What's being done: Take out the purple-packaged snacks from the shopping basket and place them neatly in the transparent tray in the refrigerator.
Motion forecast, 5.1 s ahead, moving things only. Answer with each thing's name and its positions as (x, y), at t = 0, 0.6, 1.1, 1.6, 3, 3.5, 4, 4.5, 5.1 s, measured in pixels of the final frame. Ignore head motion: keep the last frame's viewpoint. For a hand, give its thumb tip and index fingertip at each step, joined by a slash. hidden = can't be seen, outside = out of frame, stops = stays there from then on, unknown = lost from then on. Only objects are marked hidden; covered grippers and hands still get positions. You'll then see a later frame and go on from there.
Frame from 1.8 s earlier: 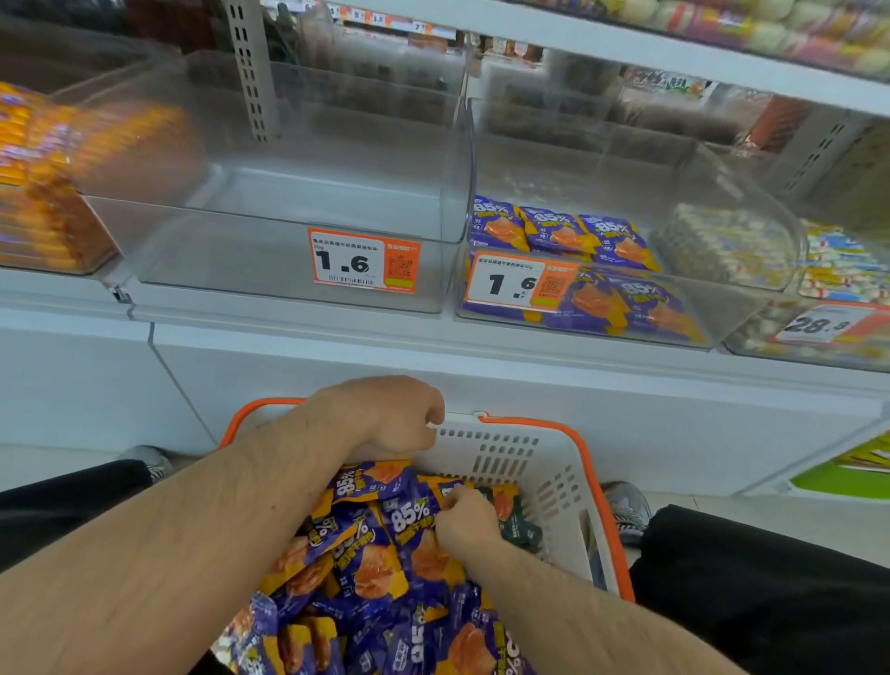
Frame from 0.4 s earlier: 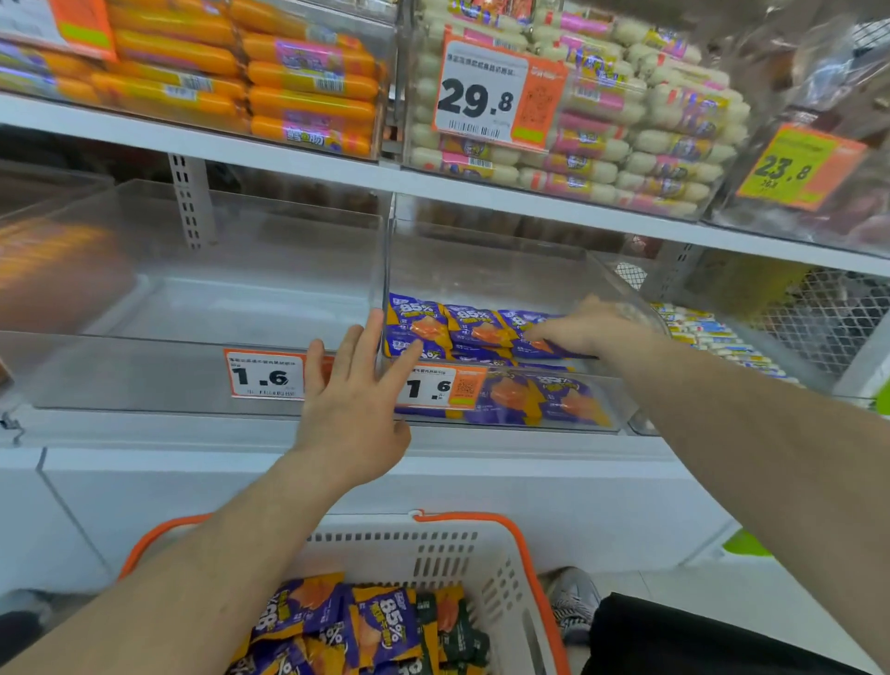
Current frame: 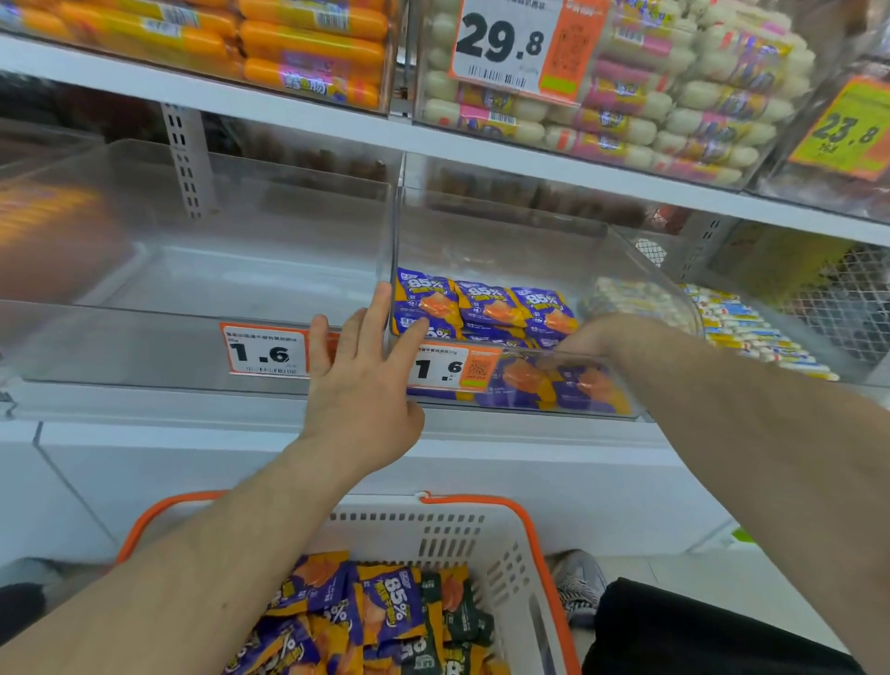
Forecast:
purple snack packet: outside outside outside outside (453, 270) (424, 286) (422, 291) (423, 287) (432, 295)
left hand: (405, 413)/(412, 324) (412, 402)/(418, 316) (377, 560)/(373, 553) (399, 571)/(409, 538) (384, 339)/(394, 311) (377, 337)/(395, 314) (381, 339)/(396, 316) (377, 344)/(391, 312) (321, 550)/(315, 550)
right hand: (531, 371)/(550, 372) (570, 355)/(581, 358) (433, 585)/(434, 585) (445, 666)/outside (469, 278)/(478, 268) (416, 301)/(435, 288) (422, 321)/(438, 305) (428, 310)/(439, 299) (394, 556)/(386, 560)

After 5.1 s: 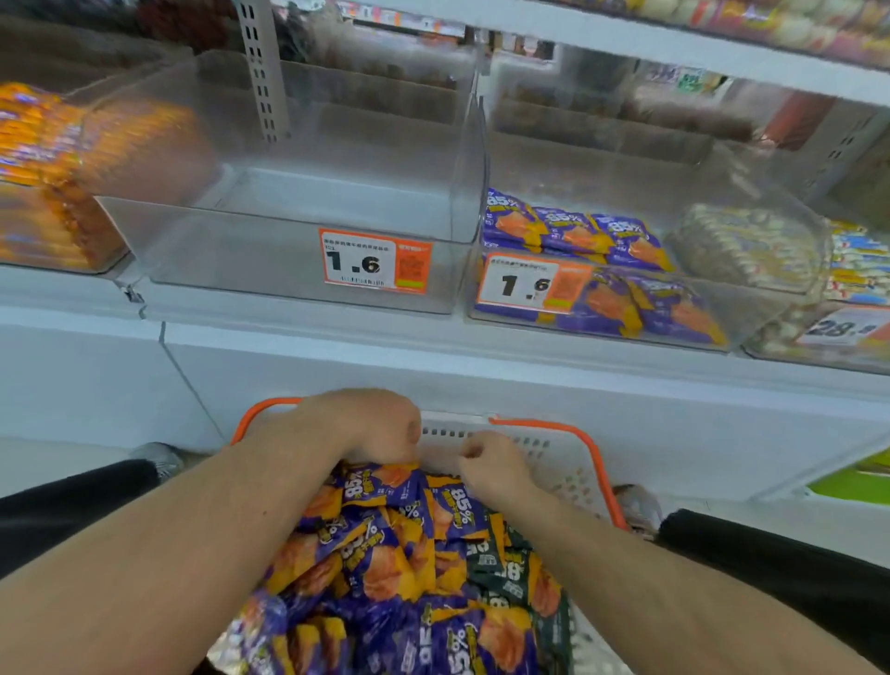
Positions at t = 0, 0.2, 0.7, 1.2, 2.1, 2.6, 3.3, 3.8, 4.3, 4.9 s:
purple snack packet: (380, 484) (380, 484) (382, 488) (429, 459) (541, 257) (607, 203) (564, 224) stops
left hand: (406, 449)/(400, 449) (406, 448)/(397, 449) (398, 452)/(391, 454) (410, 481)/(400, 430) (550, 250)/(561, 191) (483, 271)/(481, 193) (486, 281)/(473, 206) stops
right hand: (465, 466)/(458, 468) (421, 499)/(429, 511) (439, 491)/(435, 483) (445, 453)/(444, 440) (586, 266)/(562, 253) (623, 191)/(624, 187) (556, 244)/(571, 230) (555, 254)/(562, 218) (559, 254)/(562, 228) (550, 249)/(550, 215)

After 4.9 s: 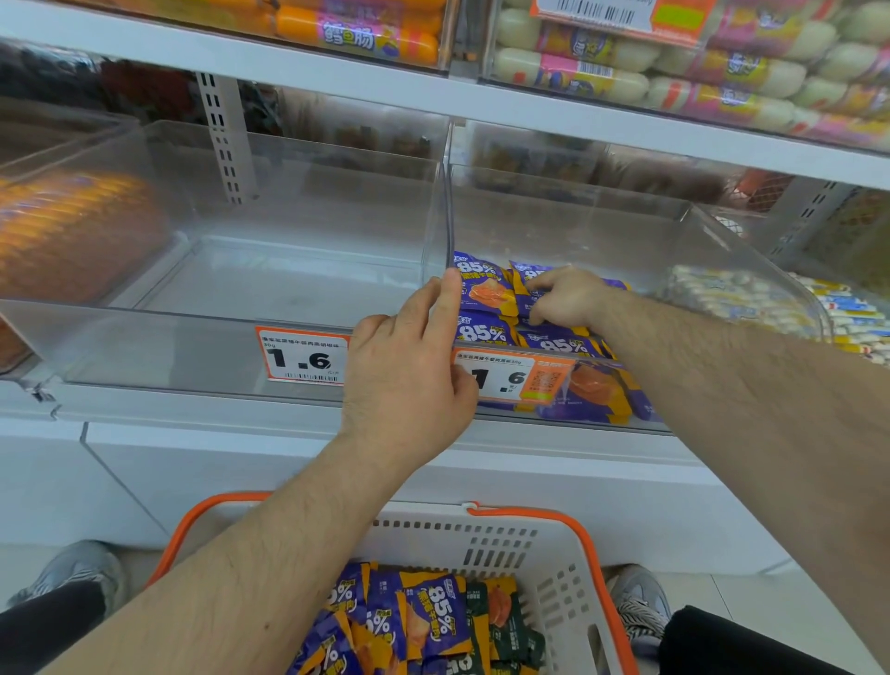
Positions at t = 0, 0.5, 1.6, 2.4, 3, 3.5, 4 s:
purple snack packet: (434, 614) (434, 614) (419, 571) (566, 317) (610, 299) stops
left hand: (452, 372)/(436, 283) (456, 425)/(467, 389) (398, 528)/(387, 484) (512, 323)/(522, 296) (484, 371)/(467, 329) (485, 368)/(467, 352) (483, 374)/(469, 355)
right hand: (528, 319)/(527, 281) (525, 275)/(526, 263) (446, 573)/(435, 572) (541, 395)/(603, 337) (578, 305)/(628, 311) (616, 328)/(640, 323) (614, 317)/(614, 289)

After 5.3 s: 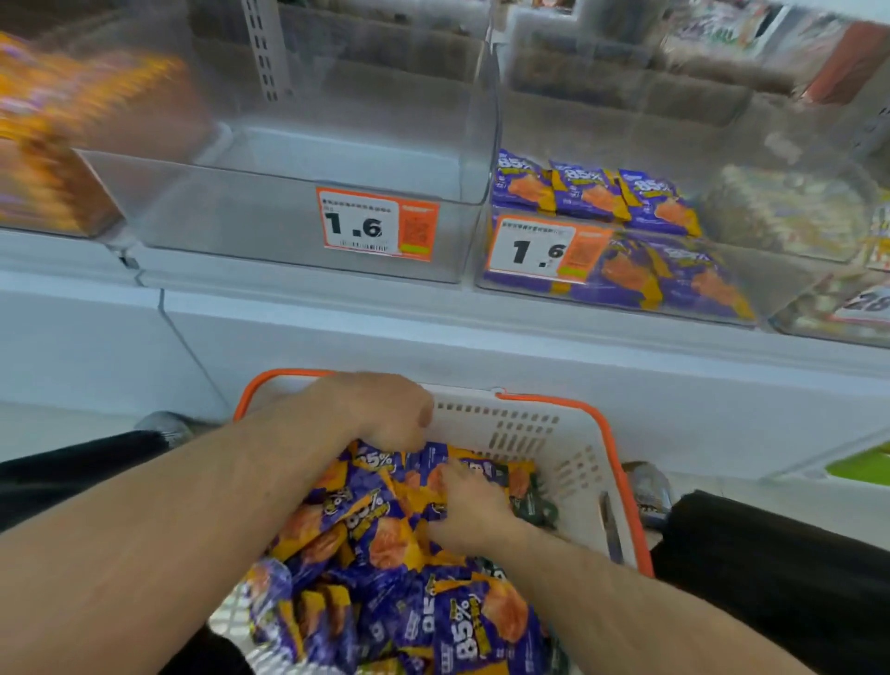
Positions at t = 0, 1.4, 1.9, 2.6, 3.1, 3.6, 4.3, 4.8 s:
purple snack packet: (434, 487) (601, 165) (562, 202) (521, 242) stops
purple snack packet: (480, 622) (480, 622) (480, 622) (480, 622) (418, 539) (477, 419) (620, 188) (621, 239)
left hand: (410, 430)/(395, 426) (456, 175)/(454, 146) (454, 251)/(469, 193) (463, 388)/(475, 377) (443, 427)/(446, 417) (449, 406)/(425, 354) (526, 241)/(521, 179) (490, 311)/(504, 197)
right hand: (424, 522)/(433, 481) (630, 163)/(663, 121) unknown

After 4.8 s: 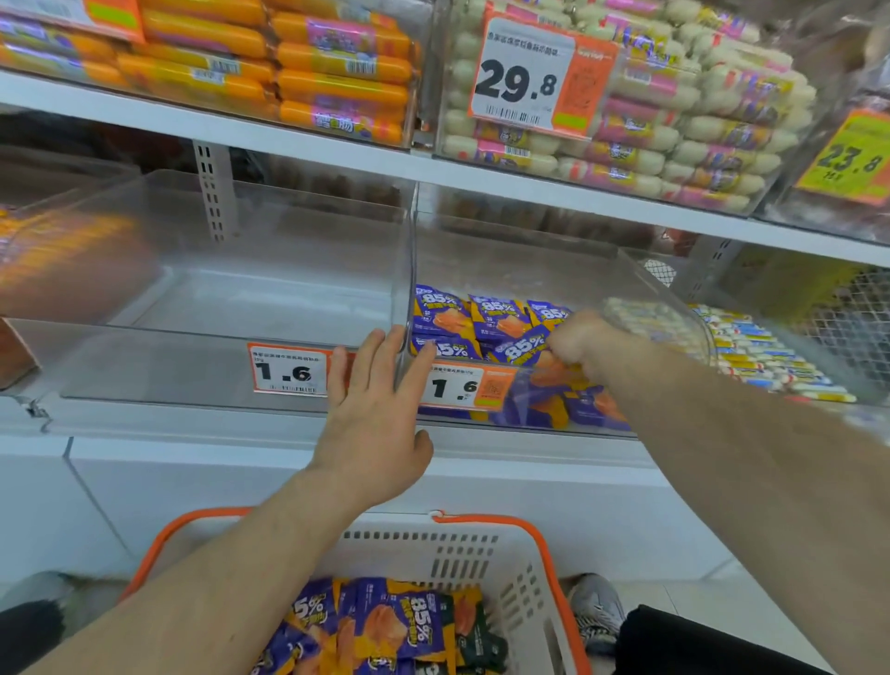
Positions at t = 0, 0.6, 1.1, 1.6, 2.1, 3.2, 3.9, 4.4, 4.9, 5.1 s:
purple snack packet: (530, 369) (523, 387) stops
purple snack packet: hidden hidden outside outside outside (443, 410) (581, 305) (594, 358) (605, 404) (605, 404)
left hand: (418, 443)/(423, 344) (419, 437)/(425, 339) (426, 503)/(440, 473) (378, 611)/(370, 606) (379, 602)/(374, 597) (411, 403)/(414, 405) (410, 432)/(424, 346) (407, 432)/(422, 346) (418, 432)/(431, 354) (424, 502)/(443, 467)
right hand: (546, 343)/(541, 340) (527, 395)/(550, 388) (516, 373)/(518, 349) outside outside (416, 472)/(459, 403) (554, 312)/(600, 299) unknown

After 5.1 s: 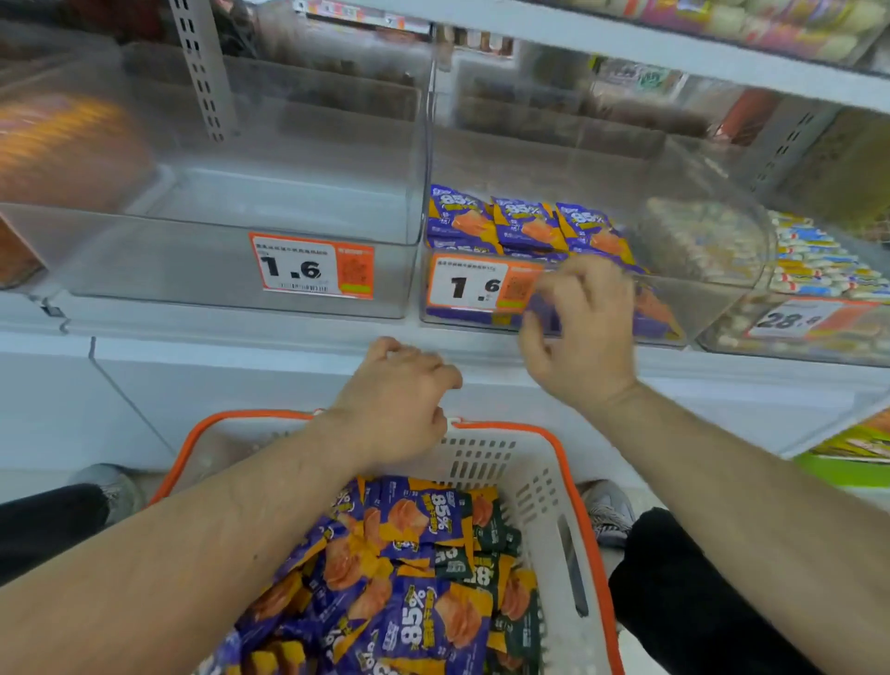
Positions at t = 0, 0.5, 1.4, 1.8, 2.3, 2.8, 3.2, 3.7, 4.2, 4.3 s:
purple snack packet: (438, 621) (430, 630) (420, 311) (477, 177) (459, 195) (458, 210) (453, 208) (450, 206) (464, 212) (464, 212)
left hand: (441, 405)/(461, 372) (381, 458)/(367, 473) (369, 293)/(386, 295) (434, 211)/(429, 185) (410, 293)/(401, 217) (410, 293)/(397, 213) (412, 293)/(397, 212) (417, 285)/(410, 205) (381, 467)/(375, 460) (382, 463)/(380, 452)
right hand: (538, 308)/(542, 289) (427, 613)/(435, 591) (415, 393)/(458, 327) (472, 289)/(511, 221) (427, 195)/(466, 209) (453, 245)/(470, 203) (450, 243)/(464, 209) (452, 232)/(459, 219) (428, 467)/(430, 456) (408, 532)/(428, 480)

